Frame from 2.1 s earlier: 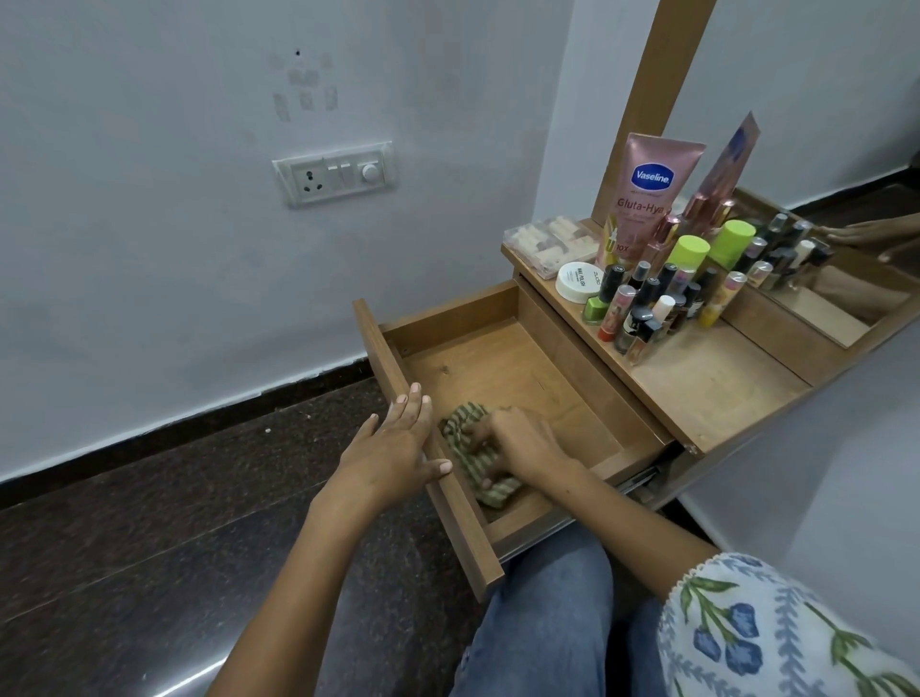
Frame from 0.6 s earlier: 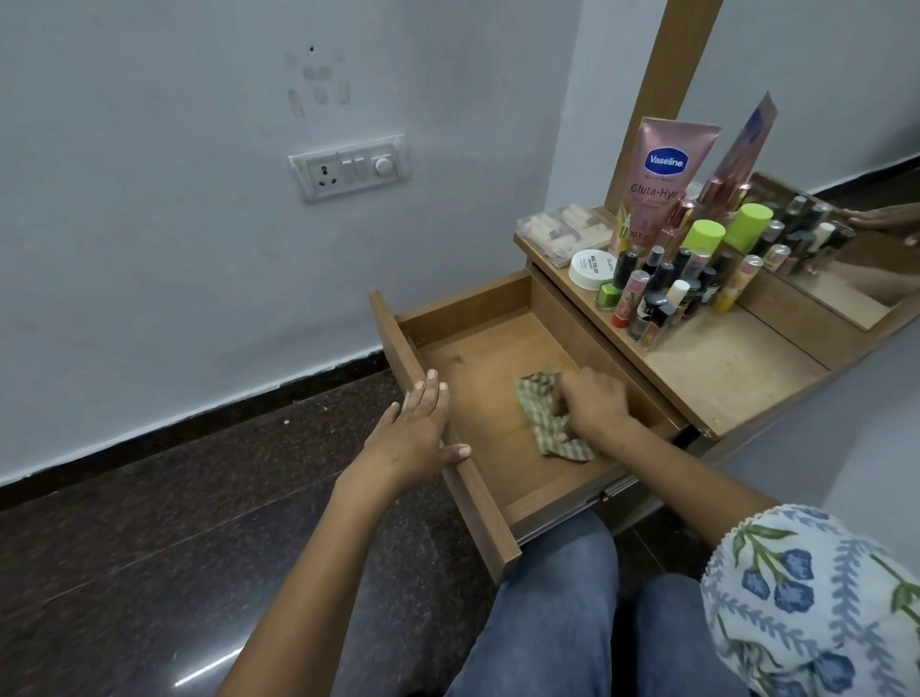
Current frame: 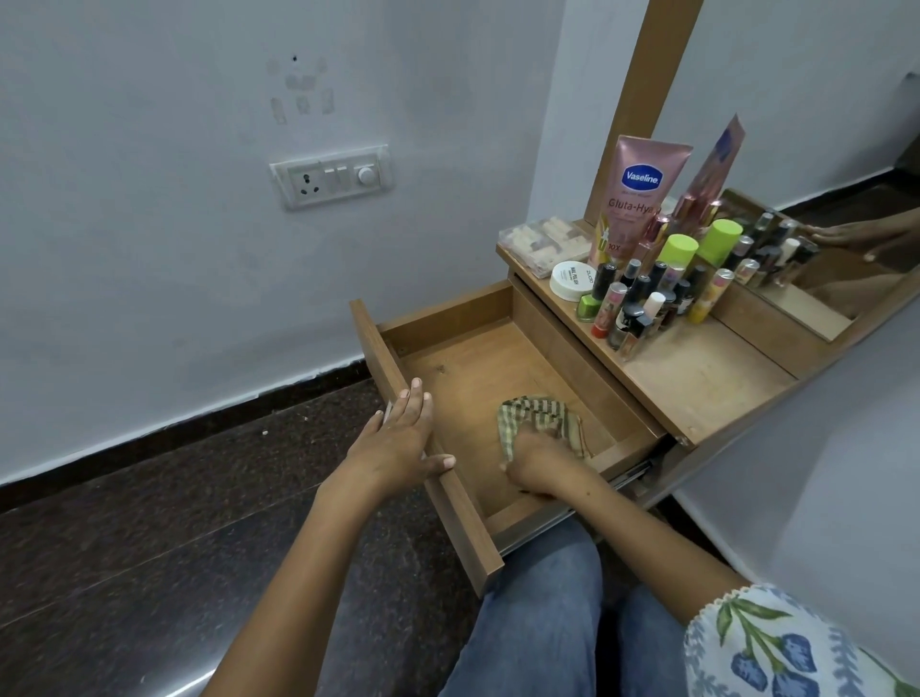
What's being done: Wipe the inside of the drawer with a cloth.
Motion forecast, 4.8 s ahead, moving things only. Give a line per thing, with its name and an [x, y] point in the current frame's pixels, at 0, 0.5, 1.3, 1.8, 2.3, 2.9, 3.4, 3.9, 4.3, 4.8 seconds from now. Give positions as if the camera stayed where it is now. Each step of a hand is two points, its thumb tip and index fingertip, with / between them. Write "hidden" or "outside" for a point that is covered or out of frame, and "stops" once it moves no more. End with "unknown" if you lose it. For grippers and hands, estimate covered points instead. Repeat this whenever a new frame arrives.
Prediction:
green checked cloth: [535, 424] [538, 380] [543, 433] [572, 423] [526, 367] [571, 431] [574, 416] [598, 379] [711, 357] [725, 364]
left hand: [453, 454]/[430, 386] [453, 454]/[429, 386] [454, 452]/[430, 387] [453, 453]/[430, 388] [452, 450]/[430, 387] [453, 452]/[429, 388] [456, 445]/[435, 386] [593, 433]/[588, 362] [712, 430]/[715, 362] [684, 425]/[692, 369]
right hand: [510, 462]/[528, 426] [495, 416]/[529, 374] [498, 437]/[531, 441] [496, 427]/[559, 429] [482, 386]/[517, 357] [542, 442]/[549, 439] [563, 426]/[553, 423] [620, 375]/[620, 359] [734, 381]/[721, 374] [686, 380]/[700, 347]

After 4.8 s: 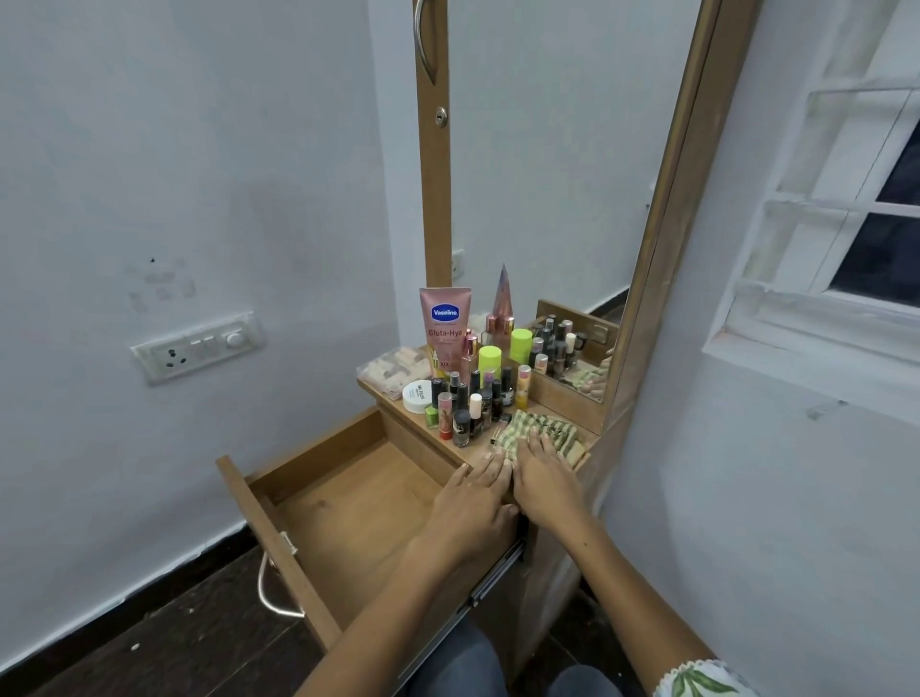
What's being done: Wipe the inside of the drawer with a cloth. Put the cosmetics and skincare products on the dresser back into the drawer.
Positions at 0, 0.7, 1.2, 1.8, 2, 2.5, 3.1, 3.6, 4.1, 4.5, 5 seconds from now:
brown lip gloss with black cap: [491, 428] [491, 428] [469, 446] [437, 470] [409, 457] [394, 458] [405, 494] [414, 503] [438, 509] [445, 522] [447, 524]
pink and red lip balm tube: [446, 415] [446, 415] [446, 415] [446, 415] [446, 415] [447, 463] [448, 524] [459, 533] stops
left hand: [515, 496]/[512, 448] [510, 484]/[509, 444] [460, 472]/[458, 445] [440, 471]/[440, 480] [412, 462]/[404, 461] [393, 465]/[383, 454] [406, 498]/[398, 493] [419, 512]/[410, 506] [448, 514]/[442, 496] [447, 523]/[447, 510] [445, 520]/[455, 506]
right hand: [516, 457]/[523, 428] [519, 450]/[525, 433] [482, 444]/[490, 424] [444, 494]/[443, 481] [420, 492]/[429, 473] [437, 424]/[443, 405] [449, 514]/[442, 510] [458, 522]/[450, 521] [470, 501]/[468, 487] [470, 491]/[468, 482] [474, 492]/[472, 485]

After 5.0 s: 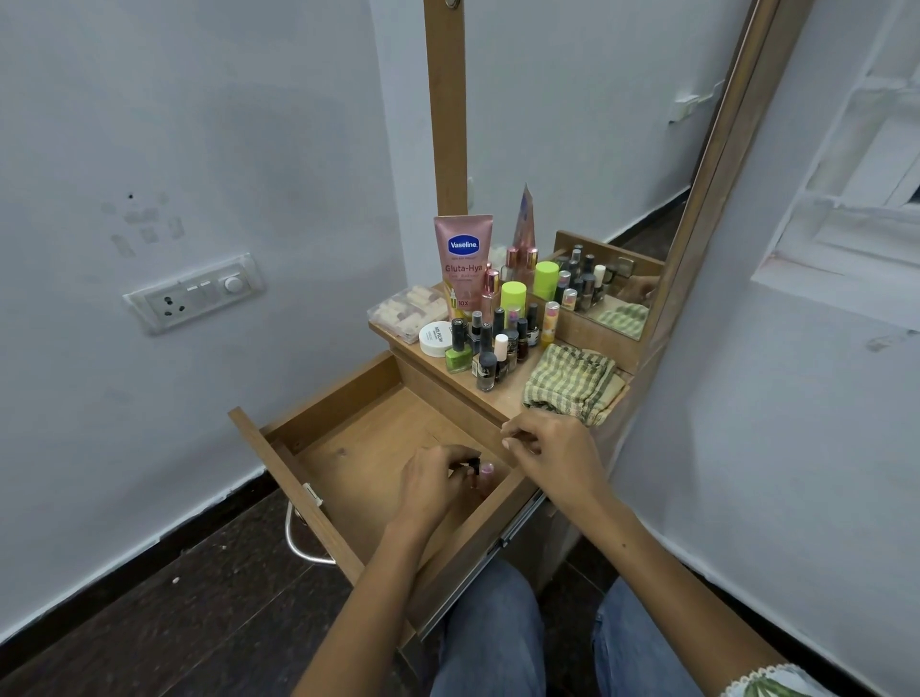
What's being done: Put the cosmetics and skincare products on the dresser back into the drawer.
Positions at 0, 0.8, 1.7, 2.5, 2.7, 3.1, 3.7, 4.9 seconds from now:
blue lip balm with purple cap: hidden hidden hidden [554, 331] [535, 355] [528, 347] [433, 415] [422, 446]
yellow lip balm tube: [549, 322] [549, 322] [549, 322] [549, 322] [549, 322] [532, 344] [499, 386] [466, 459]
left hand: [471, 465]/[481, 451] [463, 446]/[471, 429] [486, 376]/[485, 355] [550, 353]/[551, 329] [541, 359]/[539, 345] [529, 363]/[526, 347] [440, 428]/[436, 415] [429, 440]/[425, 416]
right hand: [505, 438]/[502, 430] [512, 423]/[509, 411] [535, 322]/[524, 312] [551, 338]/[546, 328] [557, 353]/[543, 329] [558, 337]/[549, 314] [503, 386]/[507, 368] [473, 448]/[474, 428]

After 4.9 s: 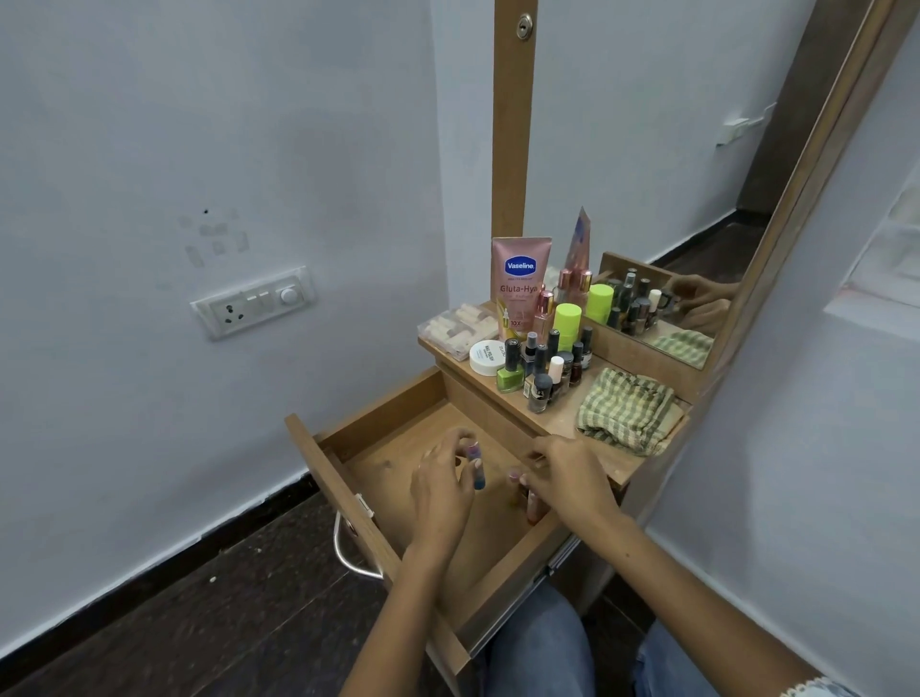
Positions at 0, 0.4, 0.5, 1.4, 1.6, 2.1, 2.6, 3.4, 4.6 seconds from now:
blue lip balm with purple cap: [476, 466] [496, 472] [499, 472] [504, 479] stops
grey nail polish with dark cap: [540, 394] [540, 394] [540, 394] [540, 394] [540, 394] [542, 392] [543, 391] [484, 435] [497, 513]
nail polish with white cap: [555, 377] [555, 377] [555, 377] [555, 377] [555, 377] [555, 377] [555, 377] [546, 405] [522, 524]
left hand: [479, 459]/[477, 435] [494, 473]/[502, 456] [495, 476]/[505, 461] [495, 452]/[504, 432] [506, 418]/[510, 400] [538, 406]/[544, 373] [546, 402]/[548, 386] [484, 437]/[484, 414] [496, 516]/[503, 496]
right hand: [525, 471]/[525, 450] [539, 476]/[534, 453] [536, 475]/[532, 452] [547, 442]/[542, 428] [570, 410]/[563, 399] [572, 394]/[565, 367] [600, 369]/[598, 342] [535, 409]/[551, 393] [521, 506]/[522, 492]

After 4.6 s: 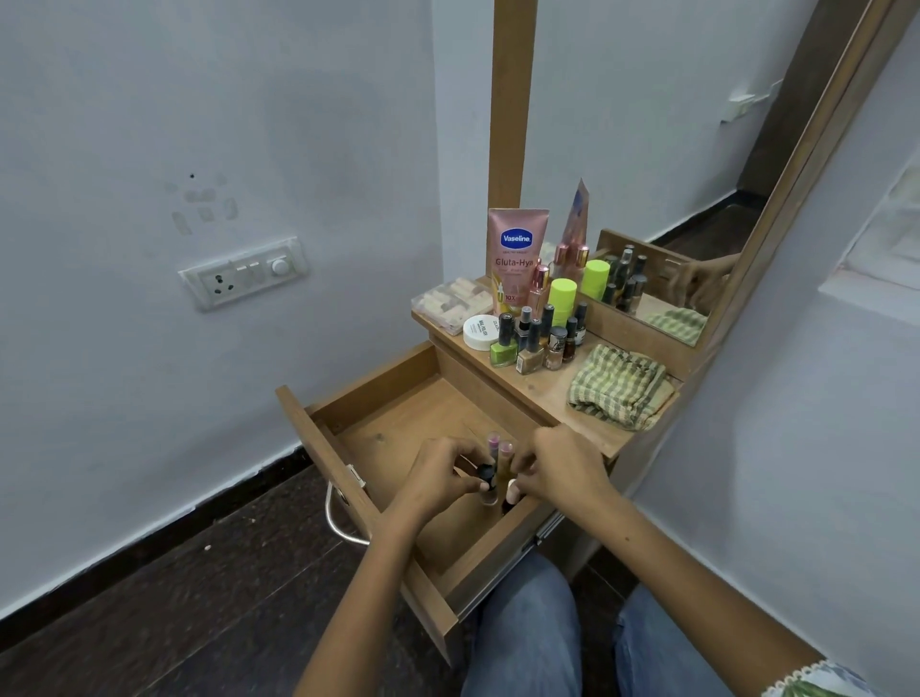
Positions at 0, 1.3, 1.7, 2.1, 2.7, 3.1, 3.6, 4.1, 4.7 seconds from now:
glitter nail polish with grey cap: [555, 349] [559, 345] [542, 384] [500, 393] [444, 422] [447, 430] [454, 445] [471, 464] [472, 464]
beige nail polish with black cap: [530, 352] [530, 352] [530, 352] [532, 354] [485, 445] [481, 466] [481, 478] stops
left hand: [486, 487]/[493, 469] [513, 434]/[521, 420] [541, 413]/[535, 370] [511, 406]/[507, 384] [456, 434]/[445, 415] [460, 441]/[451, 422] [466, 457]/[460, 437] [462, 473]/[476, 456] [449, 449]/[467, 427]
right hand: [511, 478]/[512, 464] [556, 362]/[563, 329] [535, 385]/[546, 371] [534, 348]/[543, 312] [486, 415]/[493, 404] [470, 455]/[473, 445] [468, 468]/[476, 454] [499, 440]/[510, 449] [484, 469]/[491, 458]

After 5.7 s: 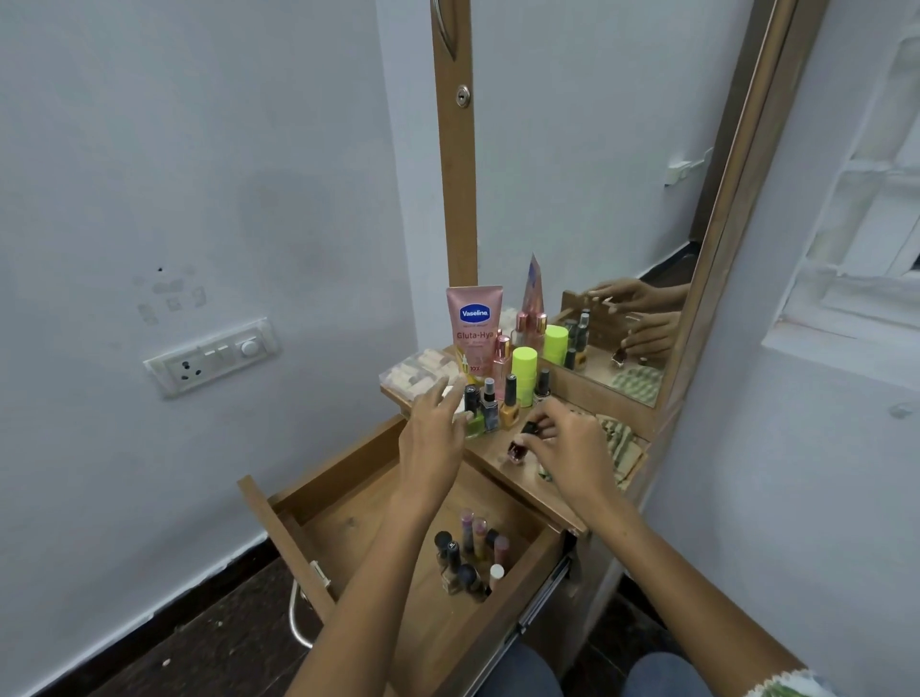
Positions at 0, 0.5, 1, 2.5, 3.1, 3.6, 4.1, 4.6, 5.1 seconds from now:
dark red nail polish: [522, 444] [495, 488] [472, 598] [467, 605] stops
green nail polish with black cap: [473, 415] [456, 429] [418, 541] [449, 605] stops
orange nail polish with black cap: [509, 405] [509, 405] [509, 405] [509, 405] [500, 452] [445, 459] [424, 505] [414, 561] [427, 568]
small blue spray bottle: [489, 407] [489, 407] [489, 407] [489, 407] [489, 407] [489, 410] [488, 428] [448, 496] [451, 511]
left hand: [463, 412]/[460, 372] [449, 424]/[453, 414] [422, 528]/[419, 511] [471, 505]/[465, 500] [500, 458]/[496, 424] [461, 463]/[455, 441] [437, 505]/[431, 490] [428, 568]/[419, 550] [432, 569]/[426, 553]
right hand: [517, 440]/[528, 424] [490, 486]/[499, 469] [454, 579]/[463, 560] [522, 421]/[519, 386] [495, 429]/[503, 419] [491, 408]/[499, 375] [482, 429]/[495, 402] [446, 493]/[453, 467] [446, 514]/[451, 487]

